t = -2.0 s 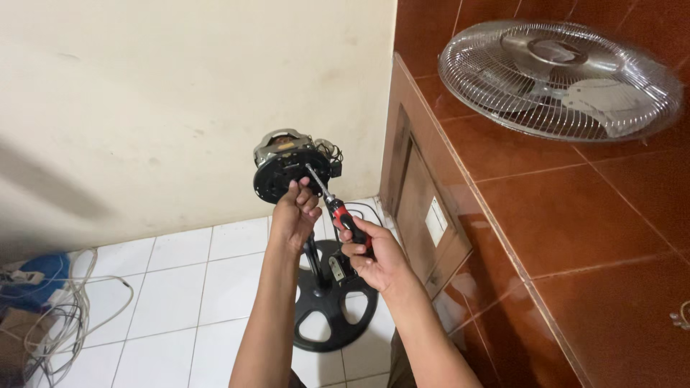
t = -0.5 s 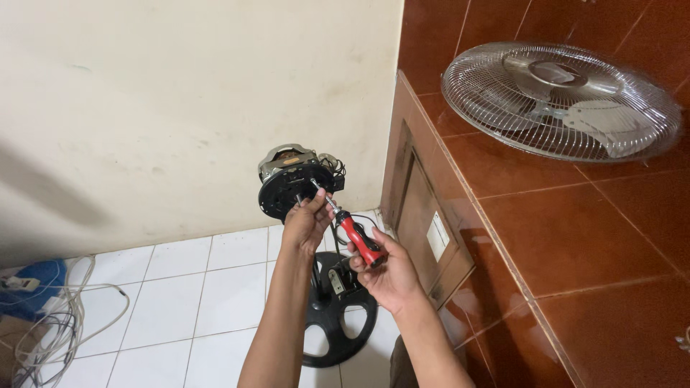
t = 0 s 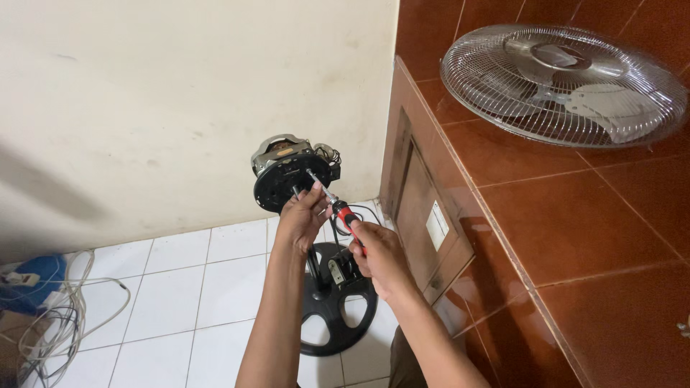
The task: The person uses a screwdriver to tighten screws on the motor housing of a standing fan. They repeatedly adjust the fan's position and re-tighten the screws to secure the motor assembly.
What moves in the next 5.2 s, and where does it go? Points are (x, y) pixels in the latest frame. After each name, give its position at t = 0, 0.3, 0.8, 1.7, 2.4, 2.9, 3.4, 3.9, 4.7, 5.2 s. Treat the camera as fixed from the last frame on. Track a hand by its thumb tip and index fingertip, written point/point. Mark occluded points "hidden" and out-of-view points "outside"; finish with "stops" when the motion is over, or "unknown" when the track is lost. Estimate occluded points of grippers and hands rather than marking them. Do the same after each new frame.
left hand: (317, 184)/(309, 196) (317, 187)/(304, 199) (317, 189)/(302, 202) (318, 189)/(303, 200) (319, 189)/(304, 200) (321, 189)/(305, 200) (319, 188)/(304, 199) (318, 186)/(303, 198) (308, 181)/(316, 184) (299, 173)/(307, 182)
right hand: (354, 221)/(351, 235) (335, 240)/(351, 229) (360, 227)/(335, 231) (361, 231)/(337, 240) (330, 239)/(345, 214) (348, 227)/(331, 235) (354, 221)/(342, 234) (343, 237)/(343, 231) (342, 234)/(347, 224) (339, 233)/(344, 222)

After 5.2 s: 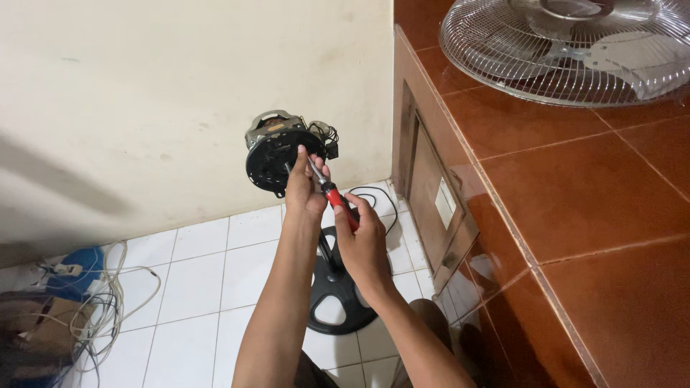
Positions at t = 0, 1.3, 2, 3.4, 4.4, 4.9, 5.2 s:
red and black screwdriver: (333, 195) (333, 198) (339, 203) (339, 228) (343, 230) (347, 226) (354, 210)
left hand: (300, 147)/(309, 156) (297, 145)/(306, 152) (300, 150)/(305, 152) (304, 194)/(308, 193) (314, 198)/(316, 201) (317, 201)/(321, 204) (325, 196)/(330, 198)
right hand: (338, 208)/(344, 196) (337, 210)/(339, 201) (346, 216)/(349, 205) (346, 242)/(343, 228) (351, 247)/(348, 231) (357, 243)/(354, 228) (360, 228)/(363, 213)

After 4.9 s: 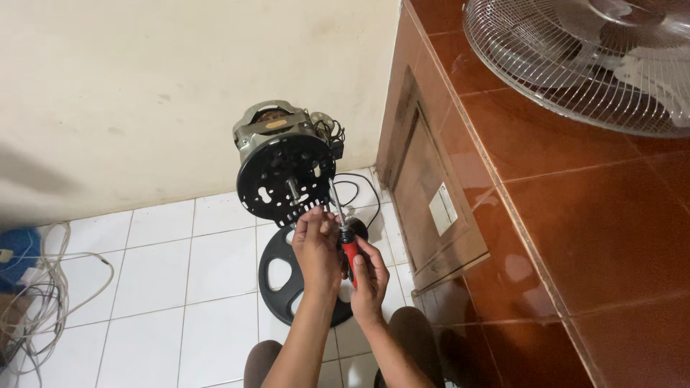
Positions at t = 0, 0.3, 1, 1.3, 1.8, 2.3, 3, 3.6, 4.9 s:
red and black screwdriver: (347, 238) (357, 225) (413, 188) (449, 213) (562, 318) (611, 333) (601, 250) (613, 238) (624, 234)
left hand: (315, 211)/(320, 214) (325, 208)/(331, 210) (381, 179)/(387, 187) (404, 212)/(413, 215) (522, 325)/(526, 323) (583, 332)/(583, 336) (650, 245)/(624, 250) (678, 231)/(653, 226) outside
right hand: (358, 258)/(355, 240) (363, 243)/(366, 225) (398, 202)/(395, 180) (426, 225)/(425, 202) (553, 350)/(558, 324) (609, 347)/(625, 333) (620, 252)/(630, 245) (651, 268)/(651, 267) outside

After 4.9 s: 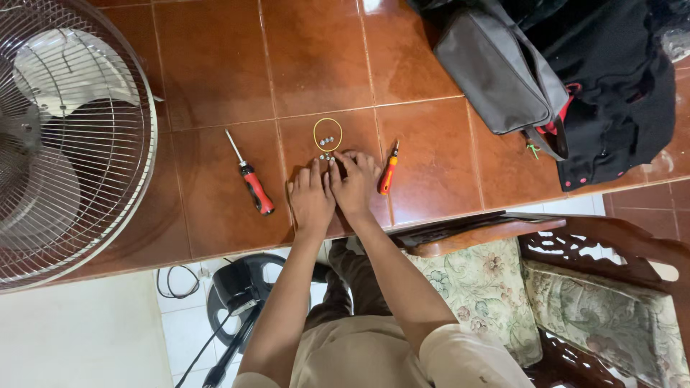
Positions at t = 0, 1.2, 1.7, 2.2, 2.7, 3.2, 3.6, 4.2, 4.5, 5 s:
left hand: (327, 174)/(316, 159) (323, 169)/(325, 159) (324, 171)/(326, 162) (326, 162)/(324, 152) (328, 159)/(335, 153) (327, 167)/(328, 162) (326, 168)/(326, 163) (321, 173)/(319, 168) stops

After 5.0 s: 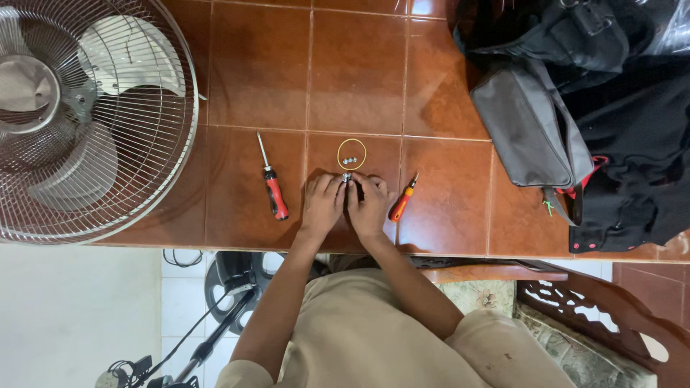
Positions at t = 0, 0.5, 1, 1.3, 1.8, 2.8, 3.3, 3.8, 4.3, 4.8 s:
round black perforated motor plate: (172, 384) (172, 384) (172, 384) (172, 384) (172, 384) outside outside outside outside (190, 367)
left hand: (343, 187)/(342, 178) (343, 188)/(342, 181) (345, 192)/(342, 186) (344, 193)/(340, 187) (308, 253)/(305, 247) outside outside outside outside outside
right hand: (352, 185)/(352, 175) (349, 185)/(352, 179) (355, 185)/(359, 184) (357, 186)/(360, 184) (318, 240)/(326, 236) outside outside (186, 386)/(171, 379) (191, 363)/(180, 350) (213, 359)/(208, 346)

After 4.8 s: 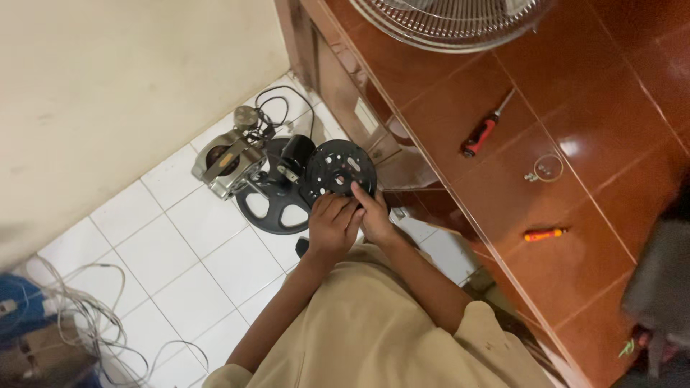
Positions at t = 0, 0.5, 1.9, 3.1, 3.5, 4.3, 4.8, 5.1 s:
red and black screwdriver: (487, 124) (487, 124) (557, 100) (578, 86) (579, 92) (463, 130) (315, 138) (282, 144)
round black perforated motor plate: (341, 175) (389, 185) (467, 96) (522, 58) (544, 50) stops
left hand: (363, 211)/(358, 199) (380, 185)/(368, 160) (493, 118)/(475, 68) (544, 79)/(538, 36) (531, 110)/(531, 82) (389, 156)/(383, 142) (272, 174)/(268, 171) (230, 173)/(201, 167)
right hand: (358, 185)/(351, 177) (422, 187)/(422, 176) (545, 107)/(562, 95) (557, 89)/(594, 85) (555, 103)/(595, 95) (447, 138)/(460, 128) (302, 151)/(306, 144) (273, 151)/(273, 156)

